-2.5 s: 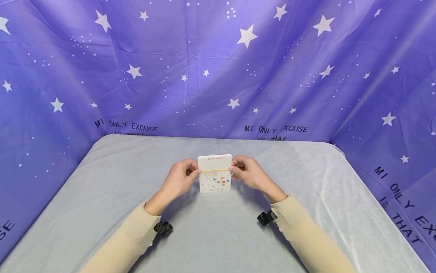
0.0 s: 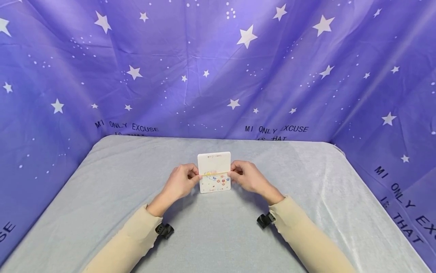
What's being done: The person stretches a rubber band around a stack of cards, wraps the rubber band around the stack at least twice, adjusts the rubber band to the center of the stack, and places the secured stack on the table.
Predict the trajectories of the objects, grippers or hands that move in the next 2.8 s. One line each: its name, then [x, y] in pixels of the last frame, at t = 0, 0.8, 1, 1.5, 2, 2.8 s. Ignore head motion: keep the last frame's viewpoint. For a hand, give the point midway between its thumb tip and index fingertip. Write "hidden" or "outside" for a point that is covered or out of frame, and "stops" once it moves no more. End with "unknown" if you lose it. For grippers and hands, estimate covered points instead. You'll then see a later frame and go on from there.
stack of white patterned cards: [215, 172] [214, 177] [214, 179] [214, 181] [215, 181] hidden

